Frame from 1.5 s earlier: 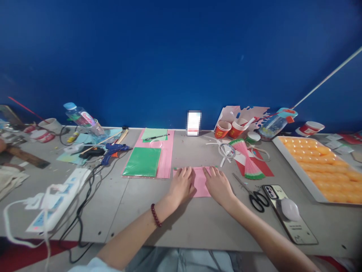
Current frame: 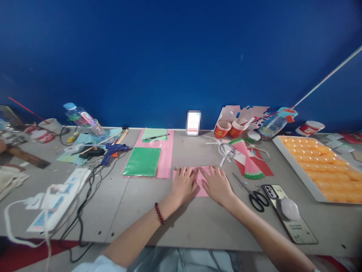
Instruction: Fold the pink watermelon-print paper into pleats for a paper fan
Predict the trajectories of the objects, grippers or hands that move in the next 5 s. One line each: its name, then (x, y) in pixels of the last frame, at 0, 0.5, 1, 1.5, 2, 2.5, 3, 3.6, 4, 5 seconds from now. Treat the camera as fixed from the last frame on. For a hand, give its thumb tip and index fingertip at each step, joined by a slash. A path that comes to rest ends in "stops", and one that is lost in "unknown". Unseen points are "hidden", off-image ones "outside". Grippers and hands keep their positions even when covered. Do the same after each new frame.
pink watermelon-print paper sheet: (200, 182) (199, 183) (200, 189) (199, 188) (195, 154) (194, 164) stops
left hand: (195, 181)/(198, 168) (175, 168)/(181, 170) (176, 175)/(181, 175) (177, 172)/(182, 175) (175, 164)/(179, 164) (176, 176)/(181, 176) (195, 176)/(197, 175) (189, 176)/(192, 178) (189, 172)/(192, 174) (187, 172)/(189, 172)
right hand: (204, 180)/(200, 168) (215, 167)/(210, 169) (216, 171)/(213, 170) (218, 171)/(215, 172) (221, 164)/(216, 165) (216, 173)/(213, 174) (216, 172)/(213, 174) (216, 173)/(213, 174) (216, 172)/(213, 173) (219, 169)/(217, 170)

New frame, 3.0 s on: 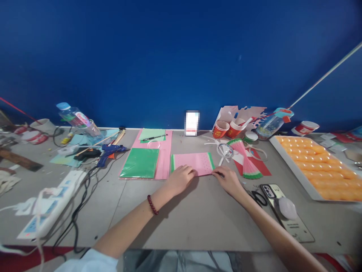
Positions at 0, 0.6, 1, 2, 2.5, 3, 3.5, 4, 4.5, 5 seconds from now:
left hand: (194, 177)/(196, 176) (188, 177)/(191, 179) (188, 173)/(191, 175) (186, 173)/(188, 173) (186, 173)/(188, 173) (185, 173)/(188, 173) (185, 173)/(189, 173) (186, 173)/(190, 173) (187, 173)/(191, 174) (181, 175)/(192, 175)

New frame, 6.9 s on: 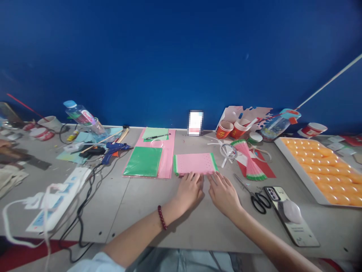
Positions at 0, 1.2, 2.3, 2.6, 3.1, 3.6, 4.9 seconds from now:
left hand: (200, 189)/(202, 178) (180, 175)/(184, 177) (178, 171)/(181, 175) (178, 172)/(181, 174) (177, 172)/(180, 176) stops
right hand: (213, 185)/(208, 175) (210, 187)/(207, 175) (208, 187)/(204, 175) (207, 188)/(202, 175) (207, 188)/(202, 175) (207, 188)/(202, 175) (214, 172)/(210, 171)

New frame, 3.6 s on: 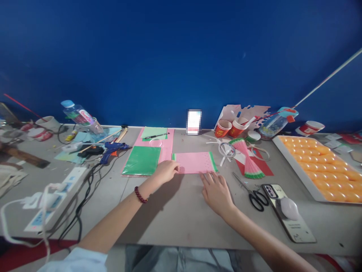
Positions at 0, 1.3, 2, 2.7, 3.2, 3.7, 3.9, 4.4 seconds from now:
left hand: (174, 171)/(177, 173) (173, 171)/(178, 173) (189, 172)/(192, 173) (191, 173)/(198, 173) (188, 173)/(198, 174) (184, 175)/(200, 174) (184, 174)/(200, 174) (185, 175)/(197, 174)
right hand: (205, 186)/(201, 174) (213, 171)/(208, 170) (213, 169)/(210, 171) (213, 169)/(211, 171) (213, 170)/(212, 171) (213, 168)/(214, 171) (214, 170)/(215, 173) (213, 170)/(214, 173)

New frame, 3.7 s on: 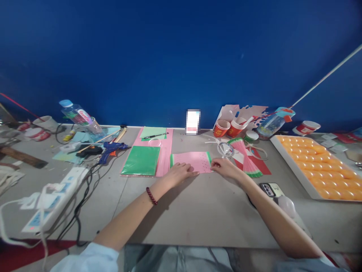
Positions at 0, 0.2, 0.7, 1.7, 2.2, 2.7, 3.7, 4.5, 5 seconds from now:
left hand: (183, 174)/(199, 173) (183, 174)/(199, 174) (184, 175)/(196, 174) (190, 180)/(195, 179) (201, 187)/(201, 174) (204, 191)/(202, 174) (203, 189)/(206, 176) (189, 181)/(192, 178) (183, 175)/(187, 174)
right hand: (212, 168)/(213, 170) (213, 169)/(214, 172) (212, 169)/(213, 173) (213, 170)/(214, 172) (212, 170)/(213, 172) (212, 169)/(213, 171) (212, 186)/(205, 176) stops

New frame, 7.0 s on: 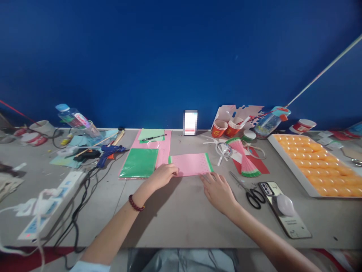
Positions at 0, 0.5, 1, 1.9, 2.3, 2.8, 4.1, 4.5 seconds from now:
pink watermelon-print paper sheet: (190, 165) (191, 165) (190, 165) (190, 165) (190, 165) (190, 165) (188, 183) (192, 200)
left hand: (175, 174)/(177, 178) (170, 173)/(174, 174) (172, 173)/(174, 176) (175, 191)/(177, 178) (179, 187)/(179, 175) (185, 189)/(187, 177) (171, 157)/(171, 151) (185, 164)/(187, 156)
right hand: (206, 186)/(200, 175) (206, 187)/(200, 175) (206, 186)/(200, 176) (206, 187)/(200, 176) (205, 187)/(199, 175) (205, 187)/(199, 175) (214, 182)/(210, 180) (202, 183)/(195, 184)

